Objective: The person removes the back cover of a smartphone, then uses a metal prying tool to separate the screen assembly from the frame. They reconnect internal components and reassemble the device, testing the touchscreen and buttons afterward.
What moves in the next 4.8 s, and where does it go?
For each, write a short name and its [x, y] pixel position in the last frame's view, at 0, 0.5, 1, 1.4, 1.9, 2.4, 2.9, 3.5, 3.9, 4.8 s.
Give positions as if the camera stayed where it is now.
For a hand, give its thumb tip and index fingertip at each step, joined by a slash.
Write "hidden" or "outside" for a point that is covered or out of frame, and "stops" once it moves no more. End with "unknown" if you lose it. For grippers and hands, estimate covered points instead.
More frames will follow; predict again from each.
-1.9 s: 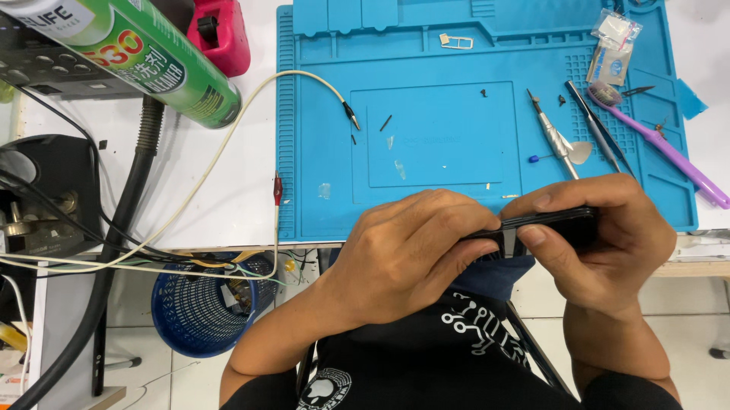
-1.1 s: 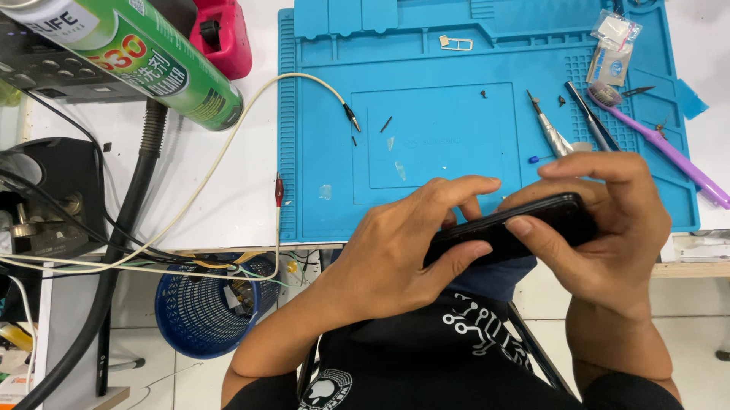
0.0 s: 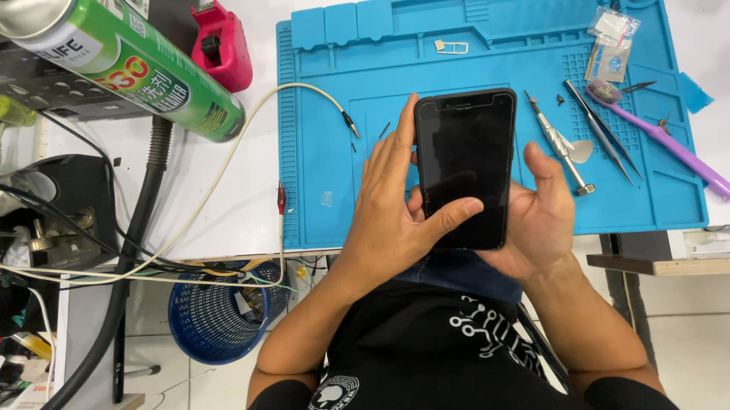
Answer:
black smartphone: [464, 170] [468, 158] [472, 161] [483, 163] stops
left hand: [479, 208]/[411, 104] [462, 212]/[417, 118] [453, 201]/[421, 123] [452, 206]/[431, 131] [449, 205]/[442, 147] [443, 208]/[440, 152] [443, 207]/[439, 154] [444, 207]/[438, 156] [446, 209]/[435, 155] [443, 209]/[432, 153]
right hand: [531, 149]/[422, 167] [532, 135]/[428, 160] [532, 139]/[428, 161] [544, 139]/[440, 143] [559, 140]/[442, 154] [573, 138]/[441, 156] [564, 137]/[434, 159] [558, 137]/[438, 158] [556, 140]/[452, 140] [548, 138]/[449, 140]

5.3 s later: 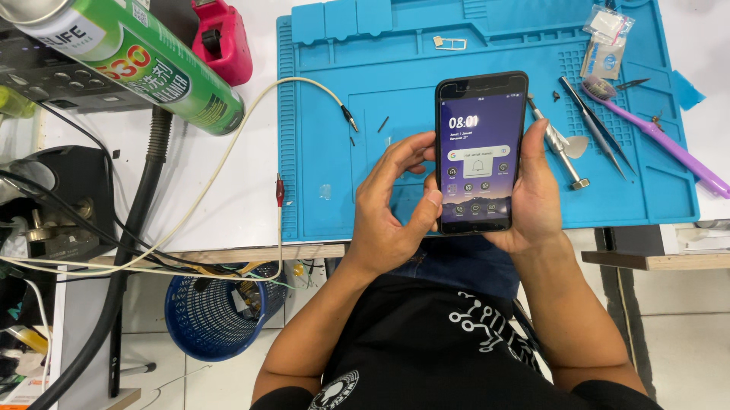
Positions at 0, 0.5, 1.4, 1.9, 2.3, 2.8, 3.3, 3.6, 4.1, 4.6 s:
black smartphone: [479, 153] [480, 153] [478, 153] [493, 144] [494, 145] [490, 146] [488, 146] [489, 145] [481, 151] [477, 152]
left hand: [436, 196]/[431, 143] [435, 195]/[431, 144] [439, 194]/[430, 140] [447, 189]/[441, 140] [455, 197]/[450, 138] [449, 197]/[442, 137] [451, 198]/[436, 128] [450, 194]/[432, 126] [426, 185]/[414, 130] [430, 189]/[415, 135]
right hand: [545, 129]/[443, 136] [546, 132]/[444, 135] [542, 131]/[451, 125] [559, 126]/[463, 117] [555, 125]/[466, 114] [560, 126]/[463, 119] [551, 127]/[461, 125] [541, 124]/[463, 125] [538, 134]/[442, 132] [525, 141]/[456, 129]

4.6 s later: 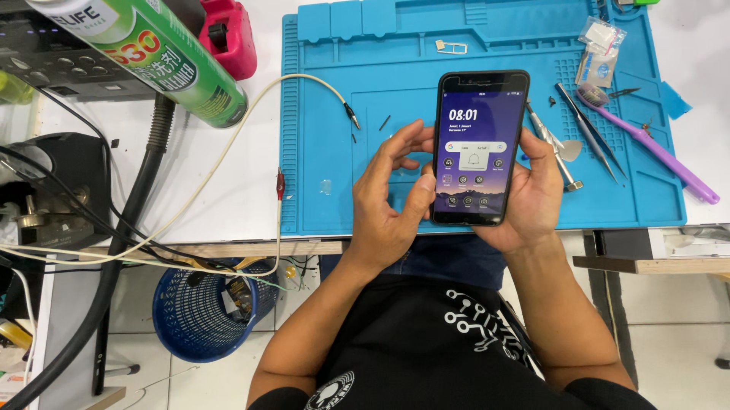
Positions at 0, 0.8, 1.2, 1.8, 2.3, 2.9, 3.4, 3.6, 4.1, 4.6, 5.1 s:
black smartphone: [478, 149] [480, 149] [480, 151] [478, 152] [474, 155] [470, 158] [478, 179] [478, 183] [480, 185] [472, 187] [458, 191]
left hand: [432, 183]/[419, 131] [438, 187]/[422, 131] [438, 187]/[422, 133] [436, 186]/[424, 133] [437, 184]/[420, 127] [438, 187]/[422, 131] [437, 183]/[440, 138] [435, 190]/[447, 152] [436, 193]/[451, 165] [425, 191]/[440, 186] [403, 181]/[418, 125]
right hand: [525, 140]/[458, 127] [527, 139]/[461, 131] [536, 144]/[462, 133] [541, 145]/[462, 129] [541, 156]/[452, 141] [542, 153]/[448, 140] [536, 139]/[440, 207] [526, 149]/[436, 204] [530, 157]/[435, 170] [519, 164]/[427, 189] [531, 164]/[420, 188]

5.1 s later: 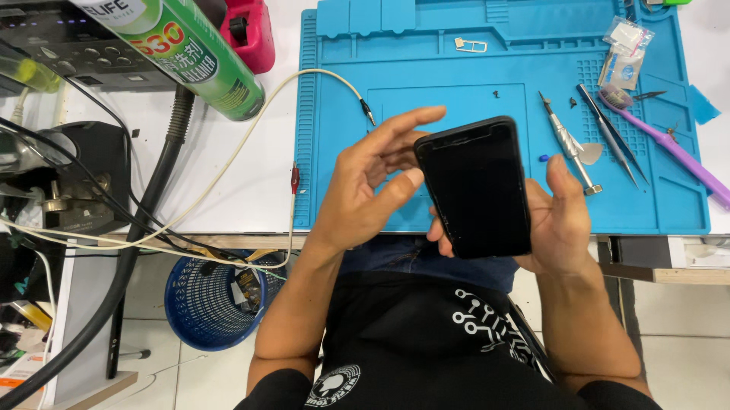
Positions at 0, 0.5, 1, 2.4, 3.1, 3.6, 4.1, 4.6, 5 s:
black smartphone: [477, 188] [476, 172] [470, 181] [464, 157] [507, 184] stops
left hand: [422, 175]/[440, 119] [414, 139]/[429, 136] [419, 147]/[436, 143] [385, 127]/[402, 121] [458, 196]/[463, 176] [458, 197]/[458, 177] stops
right hand: [554, 162]/[437, 184] [491, 204]/[495, 145] [485, 193]/[492, 163] [574, 179]/[539, 121] [542, 191]/[557, 168] [544, 195]/[557, 173] stops

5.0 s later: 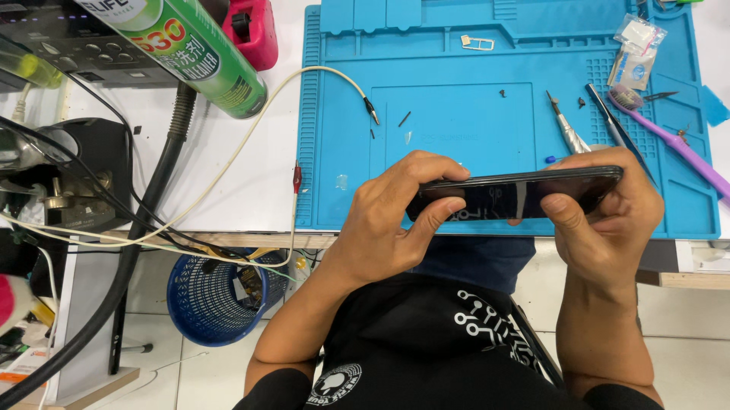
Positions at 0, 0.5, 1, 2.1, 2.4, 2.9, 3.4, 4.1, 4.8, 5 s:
black smartphone: [513, 194] [514, 194] [514, 194] [515, 193] [496, 198] [490, 194] [525, 149] [517, 156] [528, 156] [527, 155]
left hand: [459, 205]/[460, 182] [459, 206]/[462, 186] [460, 203]/[467, 186] [460, 202]/[459, 176] [456, 202]/[471, 173] [485, 178]/[513, 150] [420, 168]/[419, 130] [412, 163]/[420, 134] stops
right hand: [550, 203]/[564, 177] [550, 204]/[564, 178] [552, 204]/[567, 178] [553, 203]/[571, 173] [571, 215]/[476, 185] [515, 192]/[466, 221] [587, 136]/[479, 126] [575, 145]/[461, 159] [582, 144]/[467, 157] [580, 143]/[468, 156]

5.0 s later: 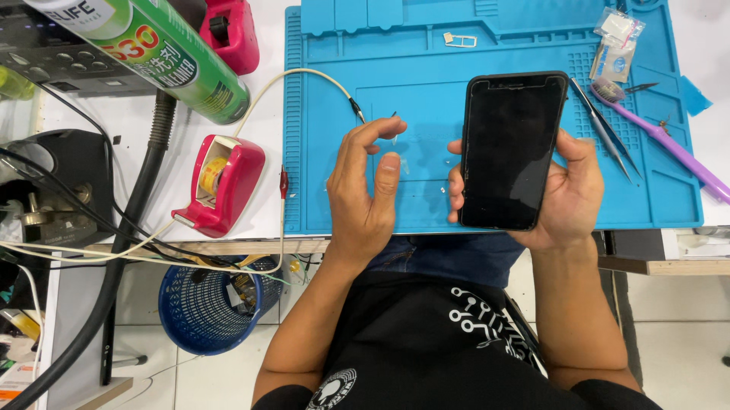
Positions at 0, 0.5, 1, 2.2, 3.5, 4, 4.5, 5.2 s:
left hand: [392, 162]/[399, 134] [393, 162]/[398, 133] [393, 162]/[398, 132] [393, 163]/[398, 133] [392, 162]/[397, 133] [393, 164]/[398, 134] [495, 167]/[471, 90] [535, 158]/[522, 85]
right hand: [562, 138]/[453, 155] [566, 143]/[455, 151] [568, 143]/[457, 151] [571, 143]/[455, 157] [563, 142]/[455, 156] [568, 144]/[454, 158] [564, 150]/[485, 130] [553, 150]/[489, 131]

